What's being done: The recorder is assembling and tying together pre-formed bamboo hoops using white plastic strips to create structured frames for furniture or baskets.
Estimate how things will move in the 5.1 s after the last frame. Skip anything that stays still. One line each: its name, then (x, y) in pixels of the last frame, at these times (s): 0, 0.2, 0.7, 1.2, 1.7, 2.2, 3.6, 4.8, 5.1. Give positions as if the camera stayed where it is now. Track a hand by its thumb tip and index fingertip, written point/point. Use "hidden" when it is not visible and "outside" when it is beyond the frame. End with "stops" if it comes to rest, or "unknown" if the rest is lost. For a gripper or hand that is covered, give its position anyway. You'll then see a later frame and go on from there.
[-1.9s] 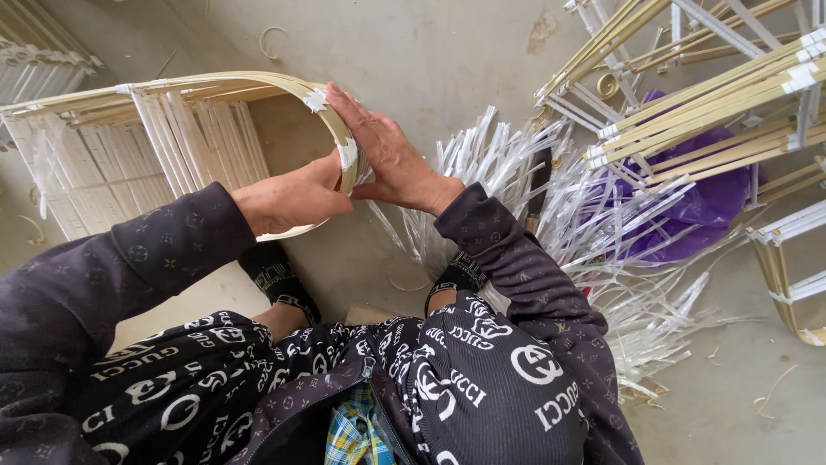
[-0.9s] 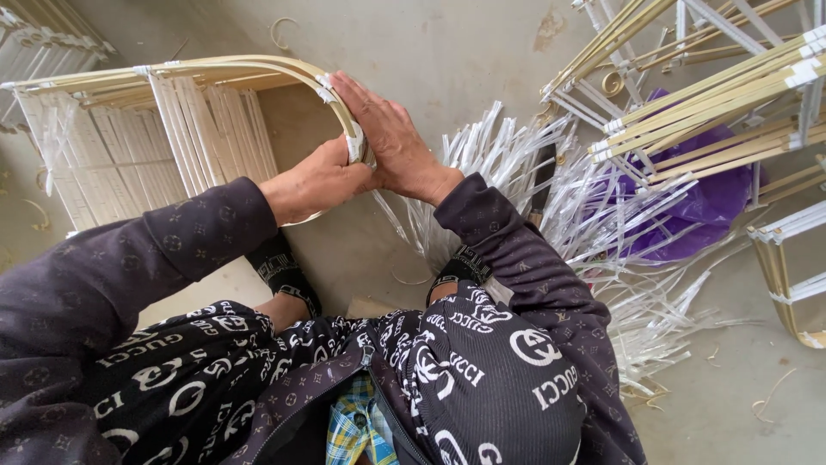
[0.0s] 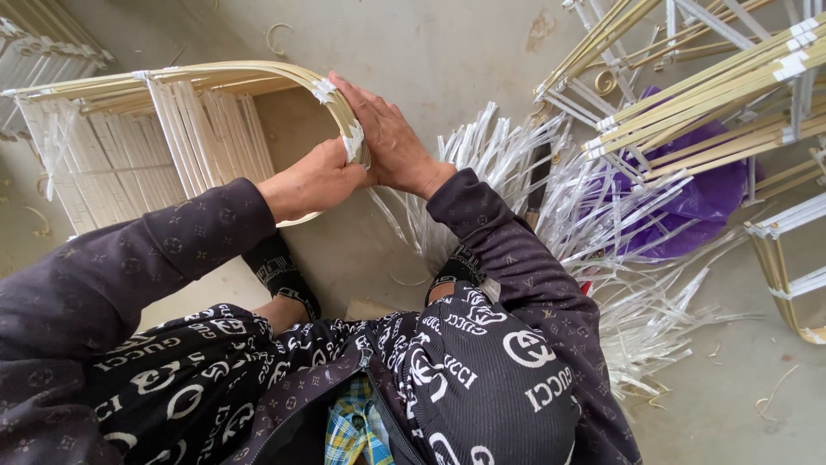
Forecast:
stack of arched bamboo frames: (188, 145) (189, 145) (188, 138) (203, 135) (241, 146) (206, 140) (209, 177) (239, 181) (190, 158)
white plastic tying strip: hidden hidden hidden hidden hidden (530, 167) (401, 120) (444, 130) (491, 88)
left hand: (362, 173)/(372, 165) (355, 170)/(354, 171) (352, 168)/(352, 180) (364, 170)/(360, 169) (368, 169)/(364, 143) (381, 172)/(377, 149) (380, 148)/(383, 149) (383, 166)/(387, 159) (355, 143)/(356, 153)
right hand: (348, 181)/(338, 78) (345, 184)/(339, 79) (344, 197)/(342, 82) (369, 200)/(382, 114) (583, 217)/(583, 211) (520, 165)/(534, 159) (401, 125)/(400, 131) (447, 128)/(440, 127) (526, 101)/(502, 82)

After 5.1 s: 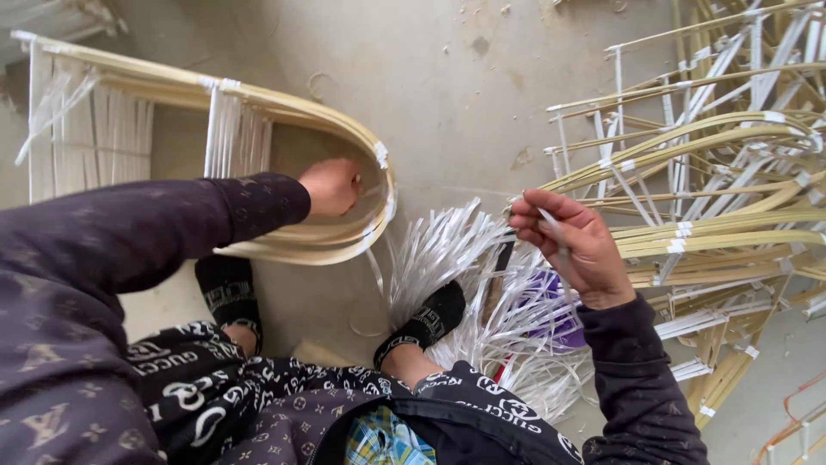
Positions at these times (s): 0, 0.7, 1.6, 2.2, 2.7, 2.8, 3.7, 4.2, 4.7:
stack of arched bamboo frames: (213, 155) (213, 155) (213, 155) (213, 155) (227, 147) (228, 148) (235, 144) (259, 141) (259, 141)
white plastic tying strip: (497, 196) (418, 202) (407, 196) (420, 188) (394, 191) (393, 192) (396, 202) (414, 185) (436, 158)
left hand: (356, 189)/(352, 197) (403, 208)/(391, 199) (378, 160)/(374, 162) (375, 158)/(407, 141) (373, 233)/(362, 223) (371, 229)/(363, 221) (372, 235)/(377, 206) (404, 190)/(412, 174) (429, 169)/(439, 165)
right hand: (535, 219)/(518, 200) (422, 209)/(419, 189) (421, 200)/(413, 193) (412, 189)/(407, 185) (402, 189)/(396, 185) (400, 188)/(394, 184) (402, 201)/(395, 199) (413, 186)/(409, 178) (444, 157)/(441, 141)

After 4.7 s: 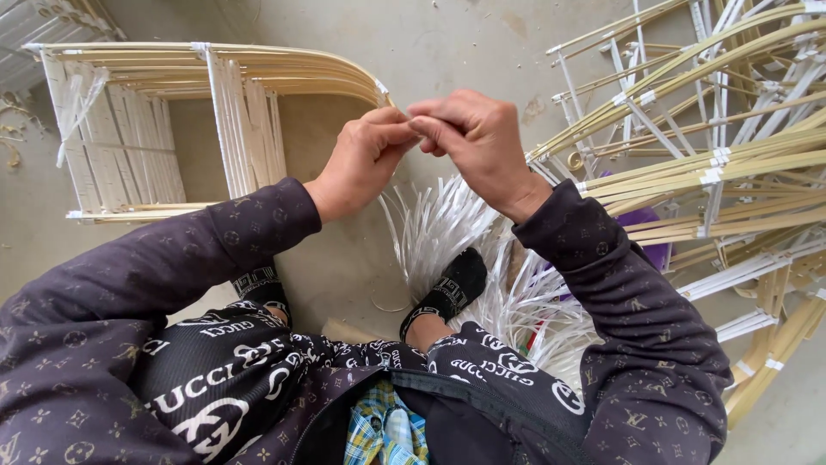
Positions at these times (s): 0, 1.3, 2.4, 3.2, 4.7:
white plastic tying strip: (413, 129) (411, 130) (425, 128) (420, 136) (406, 221)
left hand: (410, 142)/(421, 137) (412, 143)/(425, 142) (394, 183)/(423, 157) (380, 190)/(393, 183) (376, 179)/(355, 218)
right hand: (417, 126)/(412, 109) (431, 104)/(420, 74) (433, 142)/(415, 143) (436, 131)/(426, 133) (452, 194)/(457, 217)

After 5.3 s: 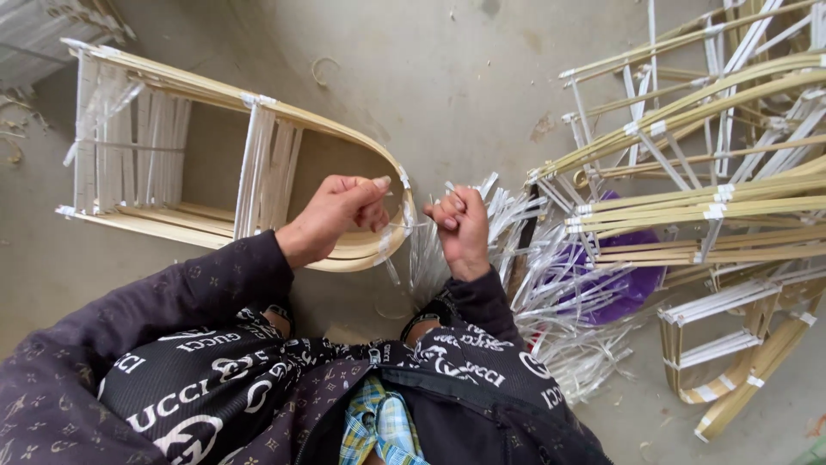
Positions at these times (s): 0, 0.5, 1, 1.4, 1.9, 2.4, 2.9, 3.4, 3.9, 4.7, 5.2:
stack of arched bamboo frames: (243, 161) (243, 161) (243, 161) (243, 161) (243, 161) (243, 161) (243, 161) (243, 161) (243, 161) (237, 145) (227, 165)
white plastic tying strip: (410, 223) (487, 169) (464, 148) (467, 142) (466, 156) (451, 139) (447, 171) (449, 169) (431, 152) (388, 172) (387, 211)
left hand: (383, 176)/(359, 212) (489, 171)/(464, 207) (495, 123)/(472, 167) (468, 175)/(462, 142) (451, 166)/(444, 163) (444, 167)/(435, 163) (440, 169)/(440, 160) (447, 184)/(434, 175) (431, 202)/(412, 165) (376, 231)/(386, 219) (369, 260)/(377, 246)
right hand: (460, 185)/(464, 207) (498, 172)/(489, 162) (439, 178)/(439, 172) (445, 168)/(443, 160) (465, 170)/(464, 164) (459, 149)/(456, 147) (458, 167)/(443, 164) (460, 177)/(451, 167) (459, 142)/(463, 132) (359, 253)/(417, 148) (359, 262)/(406, 174)

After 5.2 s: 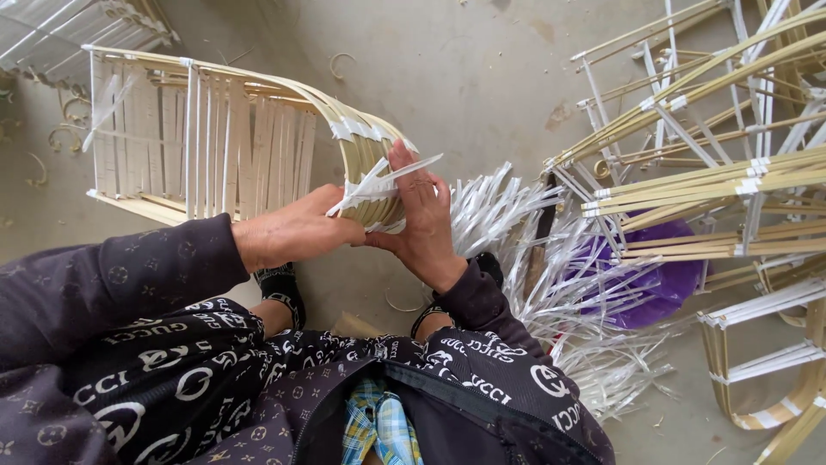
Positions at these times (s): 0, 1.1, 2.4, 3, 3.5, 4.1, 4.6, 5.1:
stack of arched bamboo frames: (239, 149) (338, 115) (340, 121) (346, 97) (294, 224) (255, 167) (313, 119) (343, 113)
white plastic tying strip: (377, 185) (423, 234) (426, 241) (384, 117) (183, 103) (143, 40) hidden hidden
left hand: (360, 232)/(372, 224) (447, 224)/(438, 241) (399, 255)/(421, 238) (369, 155)/(369, 141) (217, 150)/(267, 121) (203, 127)/(236, 90) unknown
right hand: (358, 243)/(397, 151) (390, 225)/(456, 171) (392, 233)/(450, 178) (449, 220)/(468, 163) (439, 244)/(430, 207) (448, 159)/(442, 143) (468, 30)/(441, 43) (449, 45)/(438, 57)

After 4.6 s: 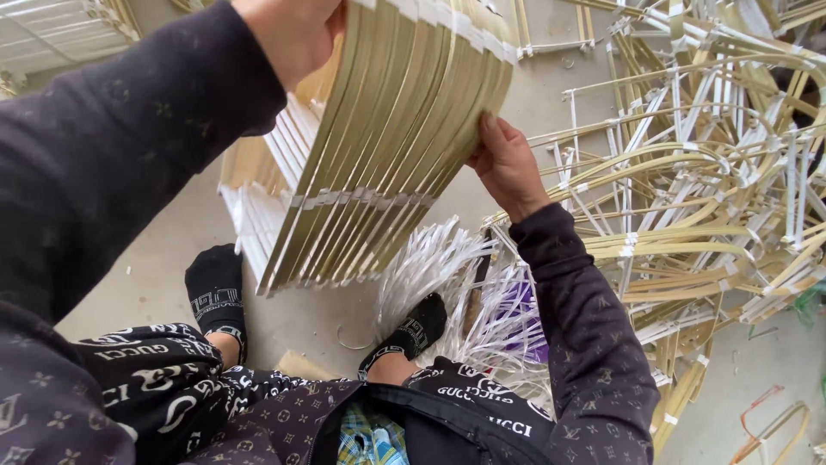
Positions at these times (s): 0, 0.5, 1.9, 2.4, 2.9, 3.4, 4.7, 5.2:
stack of arched bamboo frames: (374, 149) (370, 150) (460, 131) (424, 131) (427, 128) (412, 140) outside hidden
white plastic tying strip: hidden hidden hidden (538, 32) outside (462, 8) hidden hidden
right hand: (489, 116)/(465, 119) (453, 120)/(432, 124) (452, 224)/(436, 214) (463, 199)/(440, 198) (465, 200)/(434, 201) (481, 159)/(445, 166) outside (263, 102)/(268, 76)

